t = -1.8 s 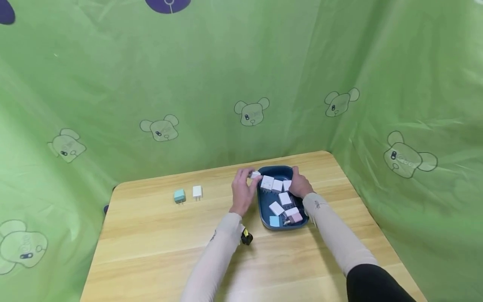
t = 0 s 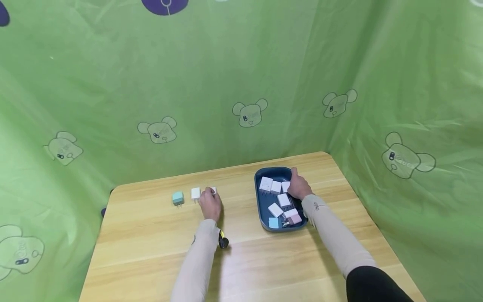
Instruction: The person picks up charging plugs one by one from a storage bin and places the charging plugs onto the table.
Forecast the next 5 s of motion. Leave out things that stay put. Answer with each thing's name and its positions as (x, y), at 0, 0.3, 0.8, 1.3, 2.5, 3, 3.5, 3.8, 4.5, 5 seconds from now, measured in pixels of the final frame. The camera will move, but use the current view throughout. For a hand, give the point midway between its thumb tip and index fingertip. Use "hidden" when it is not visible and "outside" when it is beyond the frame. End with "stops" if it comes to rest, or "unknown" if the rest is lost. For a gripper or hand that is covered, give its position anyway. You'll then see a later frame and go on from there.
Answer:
left hand: (228, 192) (228, 191) (229, 191) (229, 188) (229, 190) (229, 192) (239, 176) (254, 172) (278, 185) (288, 195)

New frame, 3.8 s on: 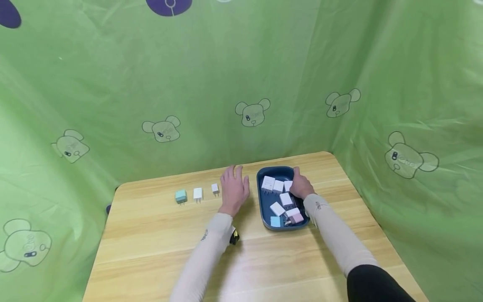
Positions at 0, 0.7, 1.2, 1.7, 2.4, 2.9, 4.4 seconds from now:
left hand: (256, 171) (280, 185) (290, 194) (292, 202) (295, 210) stops

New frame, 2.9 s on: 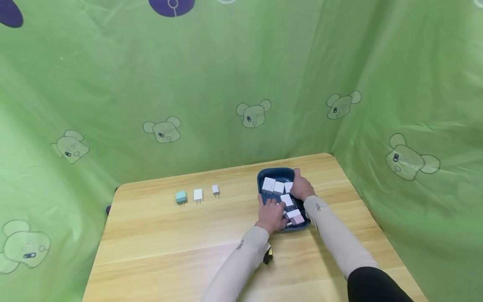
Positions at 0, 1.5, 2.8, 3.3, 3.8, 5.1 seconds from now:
left hand: (297, 212) (298, 209) (297, 210) (297, 212) (296, 211) (287, 193)

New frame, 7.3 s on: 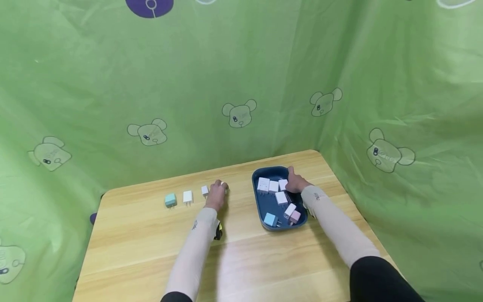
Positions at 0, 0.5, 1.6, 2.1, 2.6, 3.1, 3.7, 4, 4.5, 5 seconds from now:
left hand: (236, 192) (238, 194) (245, 196) (244, 185) (279, 194) (284, 211) (287, 213) (291, 214) (289, 217) (290, 221)
right hand: (300, 177) (307, 187) (309, 195) stops

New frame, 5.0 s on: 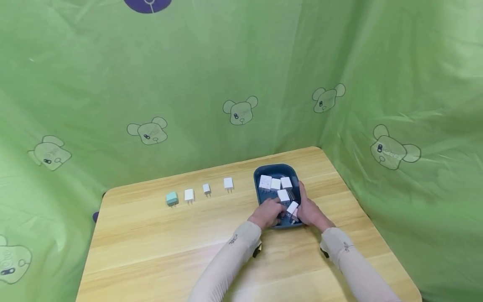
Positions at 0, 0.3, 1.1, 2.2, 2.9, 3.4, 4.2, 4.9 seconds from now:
light blue charging plug: hidden hidden (275, 204) (218, 208) (191, 220) (179, 225) stops
left hand: (292, 218) (293, 215) (286, 203) (233, 208) (208, 222) (196, 224) (196, 226) (194, 219)

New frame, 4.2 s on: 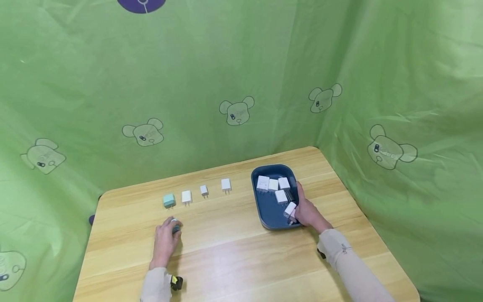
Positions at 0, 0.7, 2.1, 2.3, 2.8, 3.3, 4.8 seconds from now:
left hand: (193, 227) (192, 221) (254, 201) (263, 201) (279, 202) (288, 204) (303, 213)

